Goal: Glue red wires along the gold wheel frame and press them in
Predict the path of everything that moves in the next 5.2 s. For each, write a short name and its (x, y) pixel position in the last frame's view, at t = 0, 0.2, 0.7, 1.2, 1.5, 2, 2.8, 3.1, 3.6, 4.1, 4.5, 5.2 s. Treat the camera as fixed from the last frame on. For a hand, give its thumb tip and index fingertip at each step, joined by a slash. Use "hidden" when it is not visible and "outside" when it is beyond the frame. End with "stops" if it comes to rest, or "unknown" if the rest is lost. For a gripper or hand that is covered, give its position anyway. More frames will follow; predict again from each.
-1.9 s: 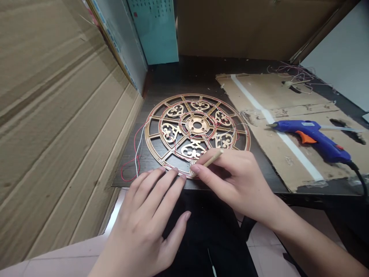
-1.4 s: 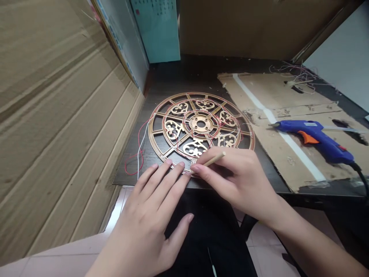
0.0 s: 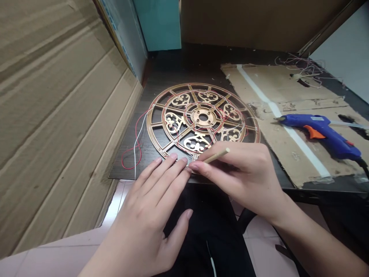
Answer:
thin wooden stick: (210, 159) (211, 157) (215, 153) (211, 161) (212, 163) (212, 159) (214, 158) (213, 158) (213, 150) (211, 156) (213, 151) (266, 155)
right hand: (193, 164)/(198, 173) (194, 162)/(199, 171) (197, 157)/(202, 169) (195, 165)/(199, 174) (194, 166)/(196, 173) (195, 162)/(199, 170) (197, 161)/(203, 170) (196, 161)/(201, 172) (196, 151)/(201, 163) (194, 158)/(199, 170) (198, 153)/(204, 168) (232, 158)/(230, 165)

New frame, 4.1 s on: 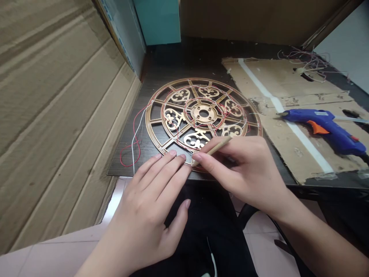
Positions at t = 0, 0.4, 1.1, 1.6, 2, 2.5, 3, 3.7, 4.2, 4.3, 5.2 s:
thin wooden stick: (212, 152) (214, 147) (270, 149) (253, 181) (248, 184) (252, 187) (227, 181) (223, 179) stops
gold wheel frame with wires: (204, 114) (203, 114) (204, 112) (206, 109) (204, 110) (200, 115) (197, 118) (199, 118) stops
left hand: (181, 196)/(193, 166) (182, 199)/(193, 170) (180, 201)/(195, 170) (189, 196)/(202, 171) (185, 190)/(195, 170) (175, 186)/(188, 185) (178, 187)/(188, 181) (172, 187)/(188, 185) (168, 191)/(186, 184) (169, 191)/(186, 185) (169, 189)/(184, 183)
right hand: (195, 154)/(200, 166) (198, 149)/(204, 164) (234, 154)/(231, 161) (231, 179)/(215, 170) (227, 181)/(213, 174) (220, 187)/(208, 183) (207, 182)/(197, 186) (201, 180)/(195, 186) stops

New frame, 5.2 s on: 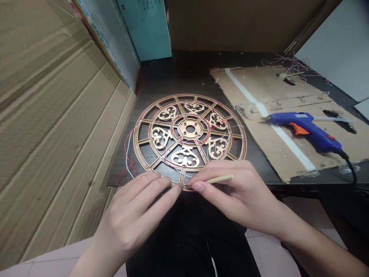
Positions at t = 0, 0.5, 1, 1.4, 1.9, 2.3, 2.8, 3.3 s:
thin wooden stick: (210, 182) (210, 182) (212, 180) (199, 177) (198, 176) (197, 173) (198, 170) (205, 164)
left hand: (164, 196)/(178, 189) (164, 193)/(180, 188) (162, 200)/(175, 191) (165, 198)/(177, 191) (166, 201)/(176, 193) (166, 201)/(176, 193) (166, 201)/(176, 194) (161, 203)/(174, 196)
right hand: (191, 187)/(187, 192) (191, 187)/(188, 191) (193, 184)/(187, 190) (181, 182)/(181, 192) (180, 180)/(181, 192) (180, 177)/(183, 191) (181, 175)/(185, 192) (191, 162)/(193, 185)

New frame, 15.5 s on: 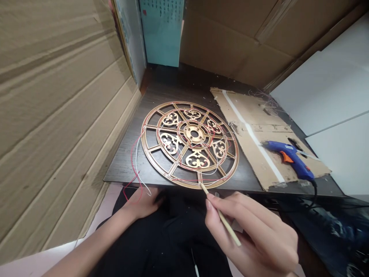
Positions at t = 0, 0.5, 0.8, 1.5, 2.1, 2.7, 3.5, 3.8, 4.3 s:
thin wooden stick: (220, 214) (227, 212) (262, 214) (250, 187) (236, 183) (230, 185) (232, 189) (239, 188) (233, 182)
right hand: (217, 199)/(212, 205) (223, 198)/(217, 204) (238, 197)/(238, 204) (244, 189)/(235, 185) (234, 180)/(223, 186) (223, 187)/(220, 191) (223, 191)/(219, 190) (228, 189)/(225, 187) (227, 179)/(220, 188)

